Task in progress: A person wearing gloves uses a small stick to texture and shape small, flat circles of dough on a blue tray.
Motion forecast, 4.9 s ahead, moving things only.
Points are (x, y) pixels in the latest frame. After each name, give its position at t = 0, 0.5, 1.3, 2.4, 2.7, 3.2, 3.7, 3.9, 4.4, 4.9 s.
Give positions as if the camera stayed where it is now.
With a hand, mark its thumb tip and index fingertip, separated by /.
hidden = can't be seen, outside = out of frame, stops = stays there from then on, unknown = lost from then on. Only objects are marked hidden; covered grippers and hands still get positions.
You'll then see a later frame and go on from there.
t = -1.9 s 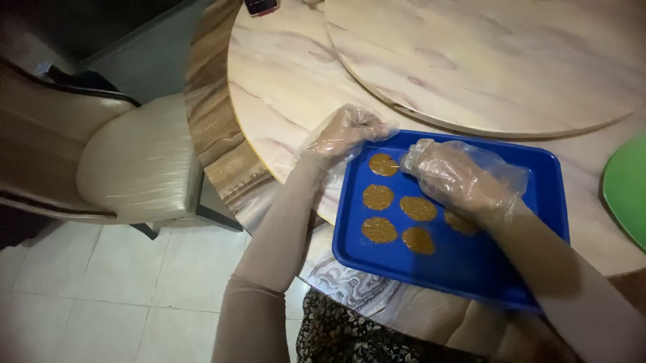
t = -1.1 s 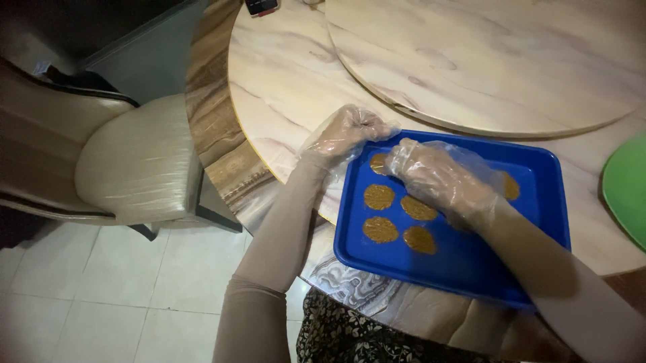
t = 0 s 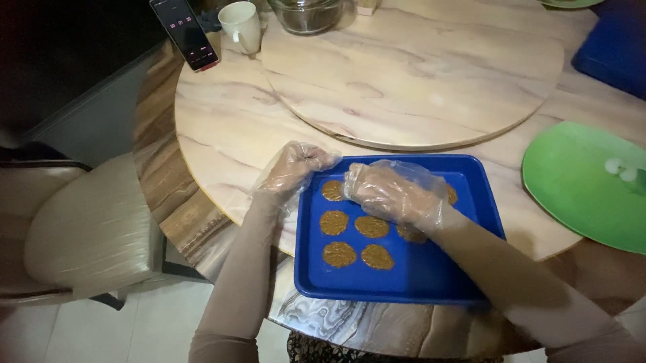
right hand: (357, 187)/(358, 196) (365, 190)/(355, 187) (369, 191)/(359, 190) (347, 190)/(341, 192) (351, 184)/(351, 187) (359, 185)/(354, 182) (364, 181)/(360, 184) (359, 188)/(361, 193) (355, 186)/(353, 192) (360, 195)/(359, 193)

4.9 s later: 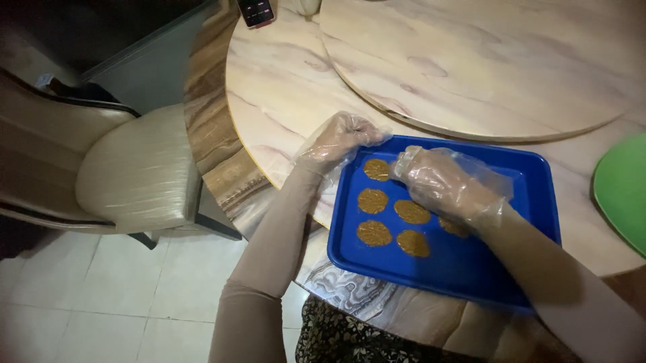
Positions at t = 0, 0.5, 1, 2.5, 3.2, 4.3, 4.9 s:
right hand: (403, 178)/(402, 176) (415, 173)/(408, 175) (414, 170)/(406, 174) (395, 170)/(393, 175) (391, 164)/(387, 170) (395, 172)/(391, 169) (414, 160)/(407, 169)

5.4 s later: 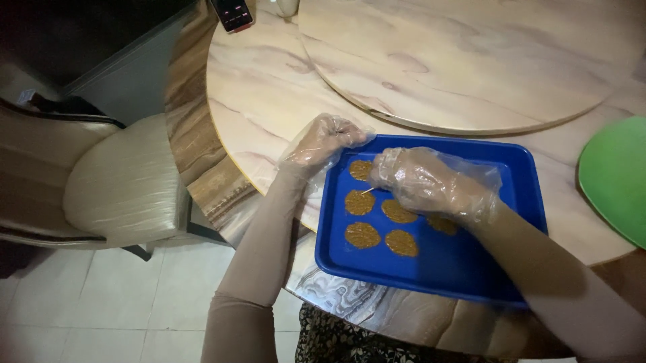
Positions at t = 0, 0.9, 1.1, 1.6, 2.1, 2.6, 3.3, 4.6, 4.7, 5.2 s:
thin wooden toothpick: (368, 191) (362, 192) (363, 186) (370, 192) (372, 206) (376, 207) (374, 197) (371, 188) (371, 192) (373, 187)
right hand: (387, 179)/(379, 183) (390, 182)/(366, 183) (400, 180)/(380, 180) (397, 193)/(387, 195) (389, 201)/(391, 208) (413, 192)/(412, 200) (394, 184)/(390, 180) (394, 183)/(394, 183) (394, 186)/(394, 187) (401, 187)/(408, 192)

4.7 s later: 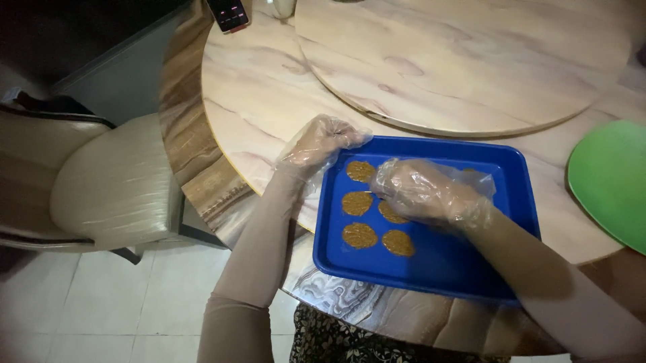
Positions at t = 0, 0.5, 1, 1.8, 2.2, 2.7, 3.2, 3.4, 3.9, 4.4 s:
thin wooden toothpick: (368, 193) (371, 188) (370, 196) (363, 198) (358, 194) (359, 195) (376, 172) (373, 181) stops
right hand: (391, 187)/(391, 187) (399, 188)/(405, 192) (387, 188)/(392, 198) (382, 192)/(383, 193) (382, 196)/(377, 192) (375, 185)/(370, 188) (392, 174)/(390, 180) (397, 181)/(395, 182) (395, 186)/(393, 188) (390, 183)/(391, 186)

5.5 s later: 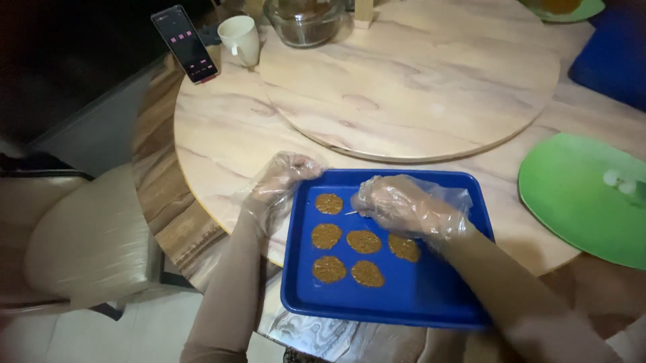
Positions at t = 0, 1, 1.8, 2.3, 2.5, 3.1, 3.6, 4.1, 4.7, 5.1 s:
thin wooden toothpick: (351, 213) (332, 228) (333, 214) (345, 215) (349, 221) (351, 223) (337, 212) (339, 207) stops
left hand: (331, 172)/(329, 172) (330, 186)/(328, 177) (329, 187)/(327, 179) (330, 186)/(326, 178) (332, 190)/(330, 182) (335, 185)/(333, 179) (333, 193)/(333, 184) (333, 192)/(332, 185) (332, 186)/(330, 184) (334, 184)/(333, 185)
right hand: (360, 210)/(367, 212) (349, 226)/(350, 230) (353, 215)/(343, 216) (379, 213)/(380, 218) (389, 219)/(390, 223) (386, 216)/(393, 221) (358, 213)/(356, 211) (356, 203)/(355, 207) (355, 206)/(355, 210) (347, 203)/(348, 206)

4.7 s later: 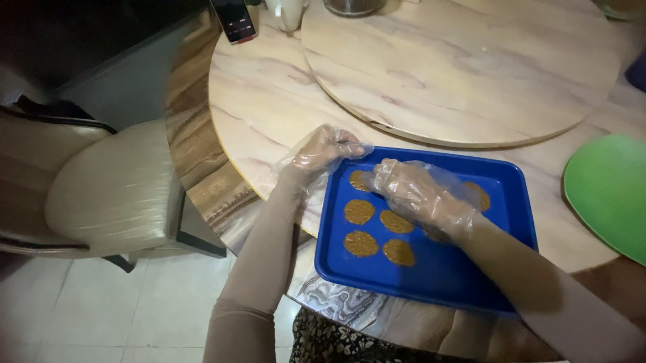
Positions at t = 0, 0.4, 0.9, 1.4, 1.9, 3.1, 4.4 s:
thin wooden toothpick: (366, 182) (365, 181) hidden hidden hidden (371, 180) (378, 172)
right hand: (384, 183)/(383, 187) (376, 179)/(376, 182) (376, 181)/(364, 181) (374, 178)/(361, 173) (371, 182)/(360, 176) (392, 181)/(383, 183) (388, 170)/(388, 177)

